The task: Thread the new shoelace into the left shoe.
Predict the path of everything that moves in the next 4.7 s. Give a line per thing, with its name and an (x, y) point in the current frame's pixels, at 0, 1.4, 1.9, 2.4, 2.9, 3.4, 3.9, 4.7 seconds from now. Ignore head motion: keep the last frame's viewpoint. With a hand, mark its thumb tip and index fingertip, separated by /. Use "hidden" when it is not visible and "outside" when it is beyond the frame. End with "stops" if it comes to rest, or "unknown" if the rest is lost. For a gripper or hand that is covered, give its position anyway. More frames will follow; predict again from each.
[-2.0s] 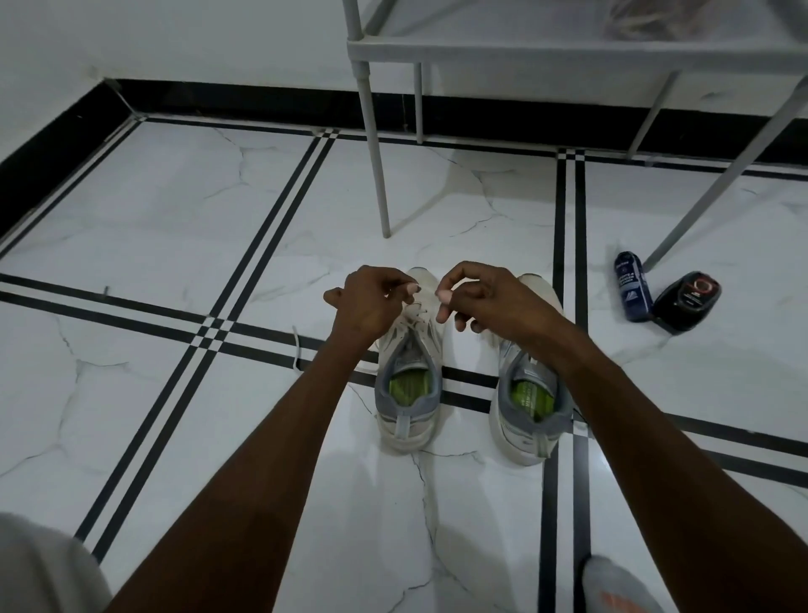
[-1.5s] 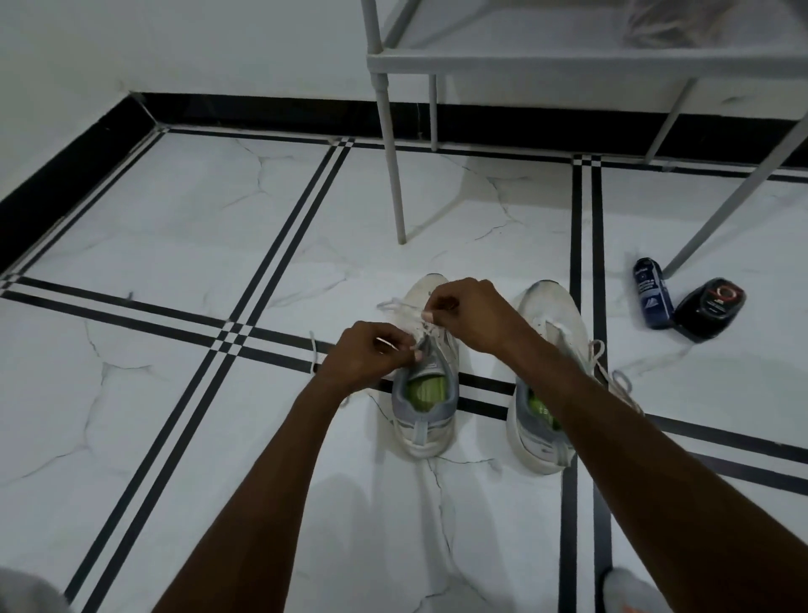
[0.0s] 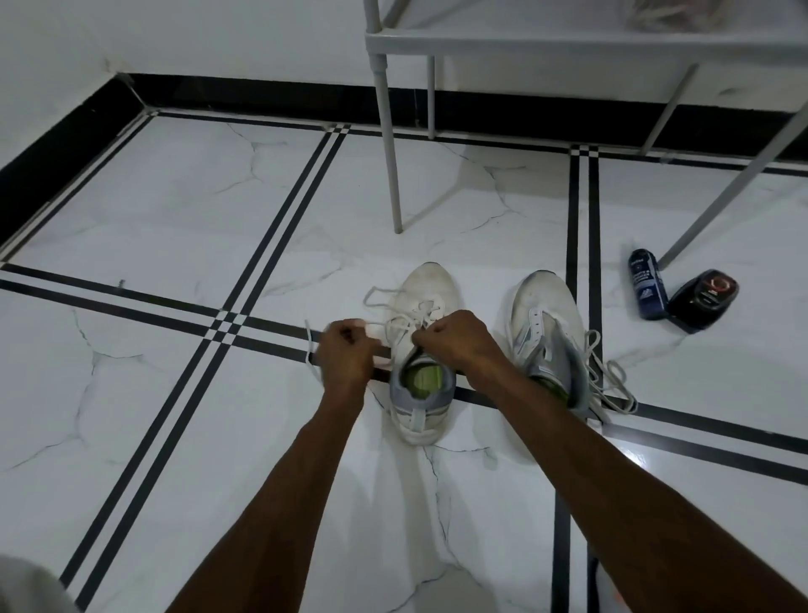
white shoelace: (383, 326) (375, 350) (403, 330) (406, 326) (379, 282) (370, 287) (357, 300) (374, 310)
left hand: (358, 328)/(366, 329) (347, 304)/(350, 307) (408, 323)/(400, 335) (395, 330)/(393, 321) (337, 274)/(333, 304) (342, 293)/(341, 319) (357, 288)/(356, 315) (368, 268)/(369, 273)
right hand: (420, 337)/(435, 350) (409, 333)/(416, 342) (435, 336)/(452, 351) (439, 329)/(439, 330) (405, 298)/(400, 299) (400, 274)/(402, 240) (371, 297)/(355, 300) (409, 309)/(406, 293)

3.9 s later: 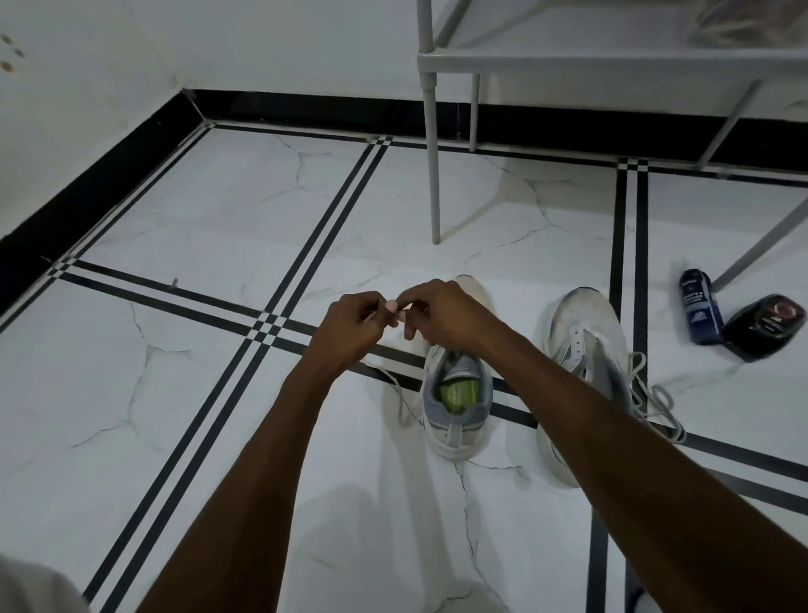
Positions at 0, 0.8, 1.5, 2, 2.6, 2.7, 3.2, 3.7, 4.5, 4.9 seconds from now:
white shoelace: (395, 311) (412, 321) (467, 341) (466, 343) (468, 344) (469, 343) (476, 342) (474, 338) (514, 338) (486, 339)
left hand: (396, 299)/(394, 326) (408, 280)/(408, 285) (464, 345)/(465, 343) (467, 344)/(462, 338) (469, 344)/(465, 342) (468, 342)/(465, 339) (485, 346)/(474, 364) (479, 345)/(468, 364) (478, 348)/(468, 371) (457, 327)/(456, 319)
right hand: (409, 309)/(394, 310) (446, 322)/(443, 306) (485, 345)/(482, 348) (481, 345)/(479, 348) (477, 344)/(476, 348) (476, 342)/(476, 347) (487, 342)/(482, 349) (478, 339)/(475, 337) (563, 330)/(561, 335) (490, 341)/(495, 348)

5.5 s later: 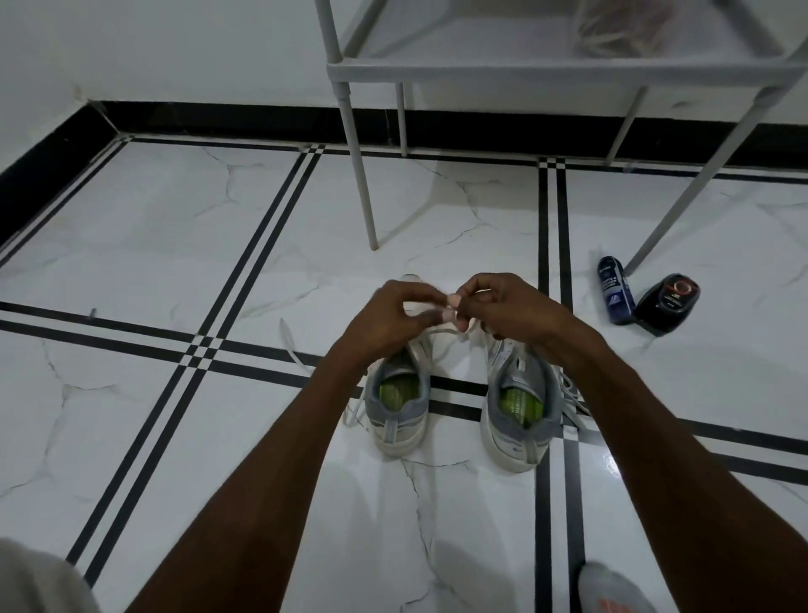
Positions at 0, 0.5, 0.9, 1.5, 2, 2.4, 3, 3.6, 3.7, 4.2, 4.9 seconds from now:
white shoelace: (452, 319) (428, 301) (403, 296) (396, 332) (397, 335) (384, 346) (384, 345) (384, 347) (386, 347) (376, 344) (357, 357)
left hand: (452, 317)/(452, 302) (415, 296)/(414, 297) (378, 282)/(381, 290) (394, 339)/(388, 350) (406, 344)/(389, 345) (373, 347)/(376, 351) (377, 345)/(380, 346) (378, 346)/(380, 349) (380, 349)/(384, 351) (377, 345)/(375, 337) (334, 357)/(346, 354)
right hand: (452, 296)/(457, 307) (439, 294)/(448, 300) (428, 299)/(417, 305) (408, 328)/(409, 330) (404, 332)/(405, 331) (393, 345)/(389, 348) (386, 349)/(388, 347) (374, 348)/(385, 362) (382, 346)/(391, 364) (395, 344)/(396, 349) (398, 347)/(401, 352)

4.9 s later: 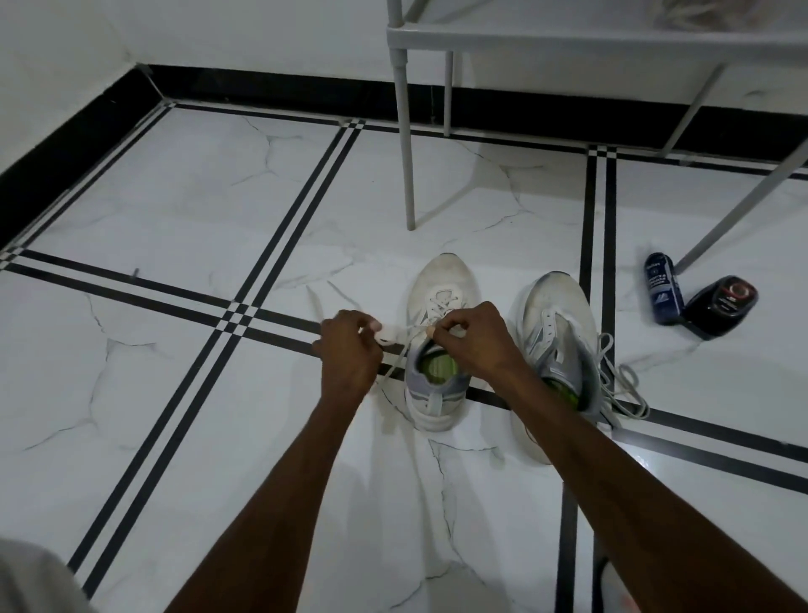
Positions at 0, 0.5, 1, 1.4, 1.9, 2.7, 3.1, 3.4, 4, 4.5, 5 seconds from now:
white shoelace: (391, 335) (379, 335) (403, 339) (435, 326) (395, 281) (398, 272) (389, 280) (385, 286) (440, 318) (450, 320) (445, 326)
left hand: (368, 333)/(380, 331) (342, 337)/(340, 349) (398, 298)/(397, 310) (428, 325)/(411, 341) (380, 261)/(376, 288) (365, 280)/(367, 308) (370, 273)/(372, 302) (382, 265)/(379, 275) (433, 311)/(432, 312) (443, 322)/(442, 322) (442, 328)/(437, 331)
right hand: (433, 329)/(436, 334) (429, 331)/(433, 337) (441, 341)/(442, 334) (453, 336)/(453, 336) (400, 284)/(399, 264) (419, 273)/(415, 244) (400, 280)/(393, 272) (390, 287)/(385, 297) (448, 333)/(450, 336) (459, 328)/(459, 329) (454, 331)/(457, 333)

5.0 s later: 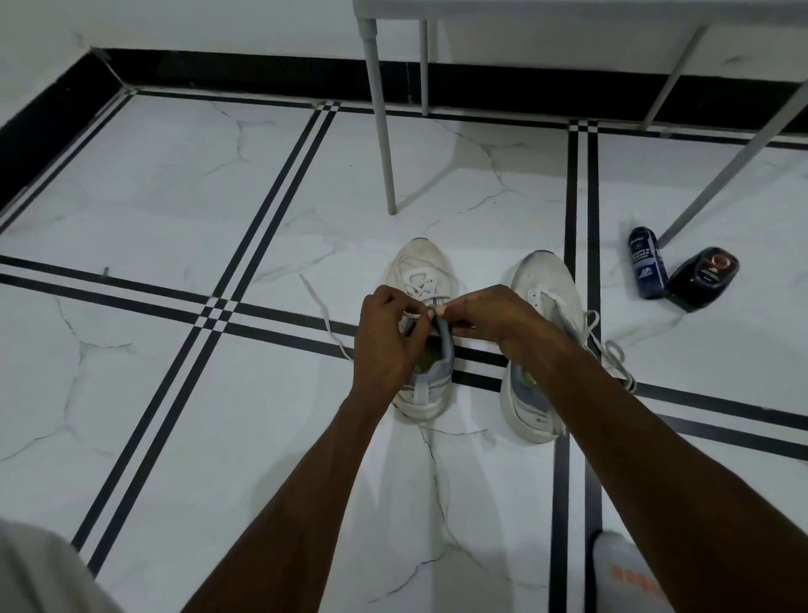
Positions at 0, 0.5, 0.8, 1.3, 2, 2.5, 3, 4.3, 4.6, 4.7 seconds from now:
white shoelace: (431, 311) (431, 311) (435, 309) (439, 309) (462, 301) (430, 299) (431, 284) (420, 272) stops
left hand: (428, 313)/(422, 317) (426, 314)/(416, 306) (446, 319)/(435, 336) (439, 323)/(437, 342) (435, 326)/(434, 342) (400, 300)/(395, 322) (390, 278)/(401, 288) (416, 271)/(422, 273) (422, 276)/(427, 276) (420, 273)/(420, 277)
right hand: (440, 316)/(443, 318) (440, 310)/(442, 313) (450, 314)/(444, 320) (448, 304)/(447, 294) (486, 296)/(477, 295) (435, 293)/(437, 302) (452, 267)/(448, 267) (429, 268)/(428, 260) (426, 277)/(429, 265) (426, 277)/(432, 267)

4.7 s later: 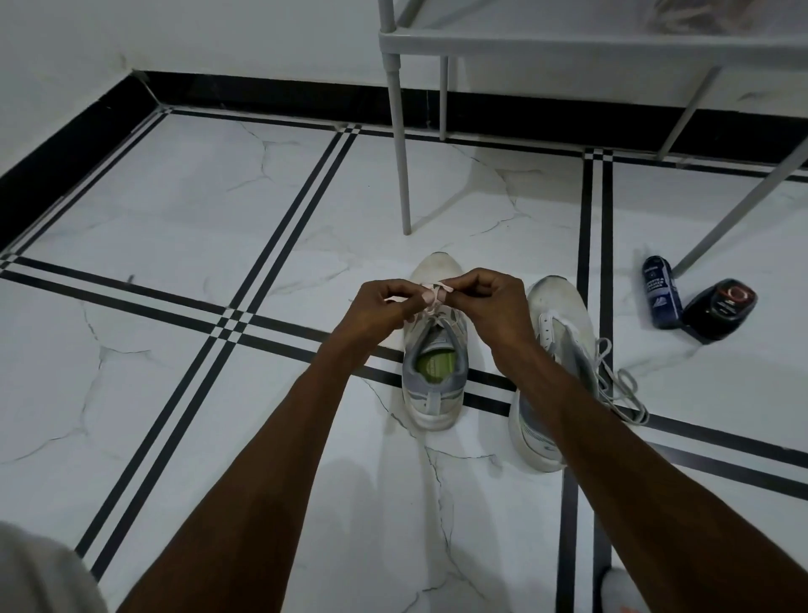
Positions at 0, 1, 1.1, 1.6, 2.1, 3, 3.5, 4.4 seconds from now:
white shoelace: (436, 296) (430, 295) (434, 306) (437, 310) (431, 284) (426, 161) (430, 99) (420, 86)
left hand: (432, 294)/(431, 297) (414, 290)/(416, 299) (384, 306)/(398, 313) (422, 305)/(422, 326) (387, 278)/(398, 290) (383, 88)/(412, 104) outside/(418, 11) outside
right hand: (438, 298)/(444, 288) (437, 295)/(448, 293) (472, 295)/(478, 298) (459, 310)/(458, 315) (465, 269)/(454, 275) (450, 73)/(465, 62) outside outside

